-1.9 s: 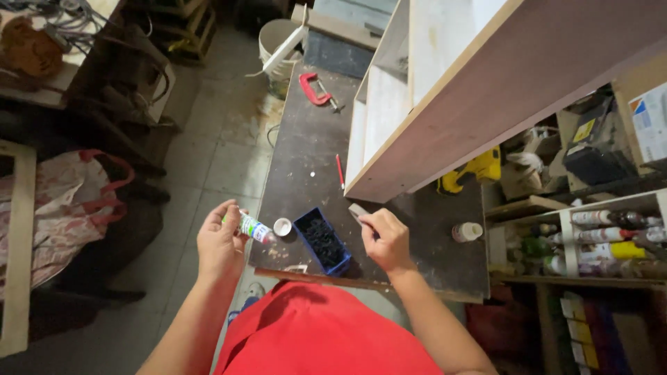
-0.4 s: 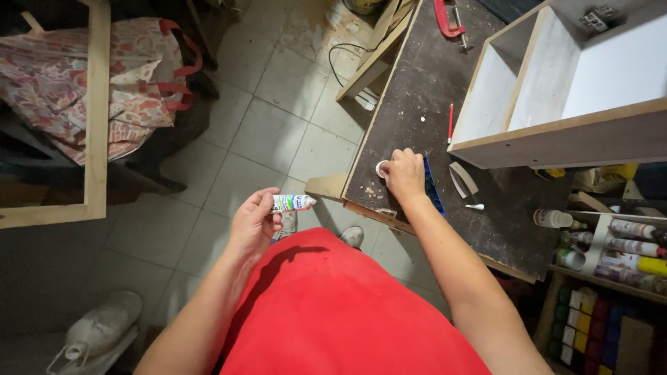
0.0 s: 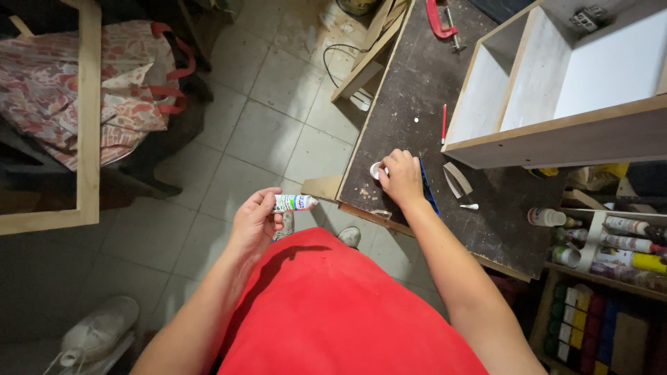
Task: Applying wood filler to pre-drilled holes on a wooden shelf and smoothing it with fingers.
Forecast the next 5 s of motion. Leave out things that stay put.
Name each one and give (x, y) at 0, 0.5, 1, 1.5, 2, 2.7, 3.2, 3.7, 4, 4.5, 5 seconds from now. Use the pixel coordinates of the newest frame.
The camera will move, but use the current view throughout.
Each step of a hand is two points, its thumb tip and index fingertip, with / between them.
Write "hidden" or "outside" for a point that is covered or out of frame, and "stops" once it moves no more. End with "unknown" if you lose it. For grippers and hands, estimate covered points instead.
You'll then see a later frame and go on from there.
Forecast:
white and green glue tube: (292, 202) (317, 199) (370, 215) (412, 242) (435, 241) (479, 200) (530, 224) (533, 224) (534, 229) stops
small white screw cover cap: hidden (397, 172) (433, 206) (444, 217) (462, 221) (494, 223) (506, 228) (506, 227) (504, 227) (499, 229) (511, 234)
left hand: (271, 193)/(279, 190) (300, 188)/(305, 186) (370, 197)/(371, 200) (428, 218)/(426, 218) (452, 219)/(449, 220) (474, 190)/(472, 183) (525, 224)/(523, 215) (531, 224)/(525, 217) (532, 231)/(528, 222) (529, 232)/(523, 223) (530, 237)/(526, 227)
right hand: (380, 170)/(383, 169) (398, 176)/(399, 171) (435, 206)/(432, 207) (471, 225)/(457, 223) (473, 225)/(474, 224) (487, 223)/(495, 219) (501, 231)/(506, 223) (500, 233)/(505, 223) (496, 232)/(501, 222) (496, 234)/(497, 224) (504, 235)/(506, 227)

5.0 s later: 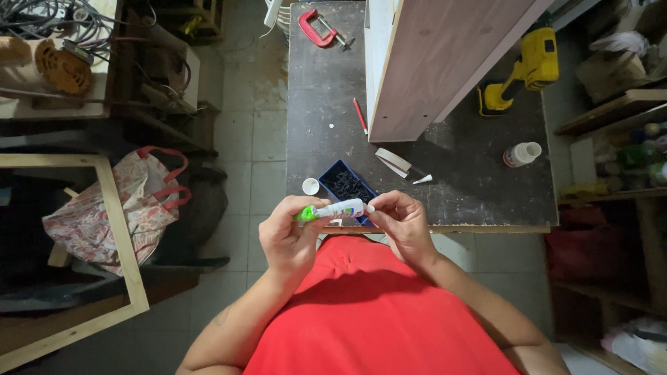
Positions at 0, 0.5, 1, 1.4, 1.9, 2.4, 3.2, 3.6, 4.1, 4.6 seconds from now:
white and green glue tube: (333, 209) (322, 212) (283, 204) (272, 209) (267, 209) (275, 207) (299, 200) (304, 195) stops
small white screw cover cap: (371, 208) (369, 209) (417, 149) (423, 124) hidden hidden hidden hidden hidden hidden
left hand: (329, 215)/(320, 207) (319, 216)/(310, 211) (273, 205)/(266, 199) (261, 209)/(258, 204) (256, 211)/(254, 203) (266, 208)/(262, 201) (289, 200)/(286, 195) (294, 197)/(291, 190) stops
right hand: (362, 213)/(365, 204) (364, 213)/(367, 205) (413, 153)/(418, 149) (422, 127)/(427, 126) (425, 120)/(430, 118) stops

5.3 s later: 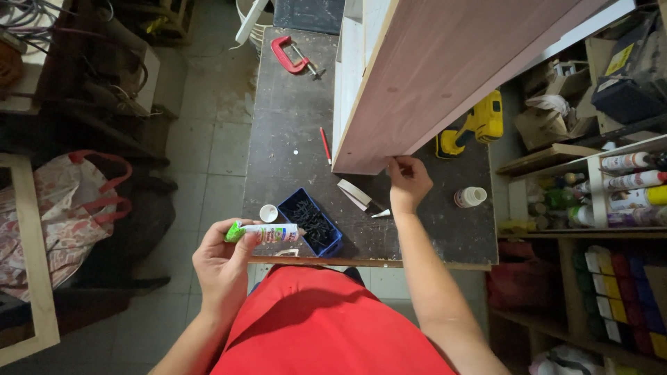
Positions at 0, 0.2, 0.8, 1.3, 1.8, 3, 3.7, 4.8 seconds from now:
white and green glue tube: (264, 233) (264, 233) (263, 234) (265, 235) (264, 236) (156, 274) (134, 276) (197, 253)
left hand: (252, 233)/(251, 226) (253, 234)/(252, 227) (251, 234)/(250, 226) (254, 235)/(252, 228) (253, 236)/(251, 229) (139, 273)/(139, 267) (113, 276)/(118, 271) (183, 250)/(182, 244)
right hand: (392, 159)/(395, 160) (392, 159)/(395, 160) (394, 162)/(399, 160) (390, 159)/(397, 161) (390, 158)/(397, 161) (277, 218)/(277, 215) (274, 207)/(274, 212) (255, 236)/(254, 228)

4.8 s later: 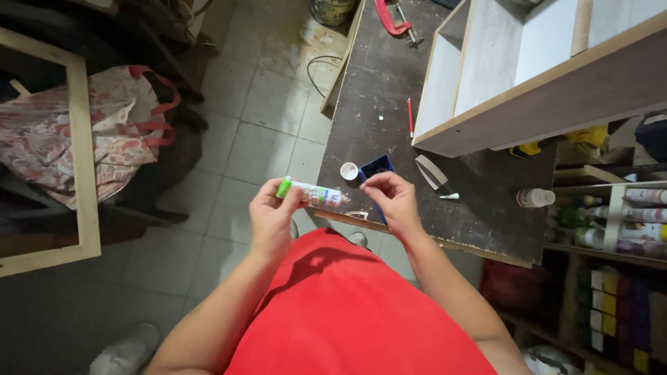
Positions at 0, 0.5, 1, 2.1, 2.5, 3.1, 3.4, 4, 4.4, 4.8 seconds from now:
white and green glue tube: (311, 194) (358, 192) (385, 193) (391, 194) (395, 194) (398, 195) (397, 196) (393, 196) (365, 187) (336, 189)
small white screw cover cap: (363, 186) (399, 200) (420, 202) (419, 198) (418, 198) (418, 199) (419, 198) (418, 200) (434, 179) (450, 140)
left hand: (300, 188)/(297, 182) (343, 183)/(340, 178) (373, 184)/(369, 179) (381, 190)/(374, 185) (389, 192)/(382, 187) (393, 195)/(388, 191) (393, 195)/(388, 191) (389, 196)/(383, 193) (356, 185)/(350, 182) (327, 189)/(319, 184)
right hand: (362, 189)/(363, 181) (400, 200)/(403, 197) (420, 200)/(422, 197) (416, 202)/(420, 193) (415, 202)/(418, 191) (415, 202)/(416, 192) (415, 203)/(417, 192) (416, 204)/(418, 194) (430, 183)/(434, 178) (448, 141)/(453, 139)

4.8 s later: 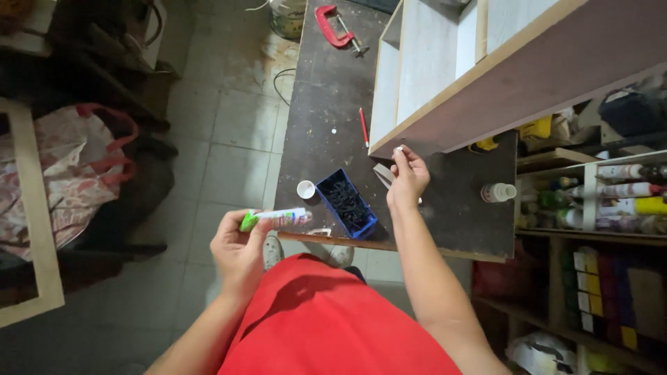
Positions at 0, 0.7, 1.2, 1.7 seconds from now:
white and green glue tube: (275, 219) (253, 213) (261, 210) (280, 214)
left hand: (266, 220)/(257, 216) (244, 213)/(239, 212) (252, 210)/(247, 209) (271, 215)/(263, 210)

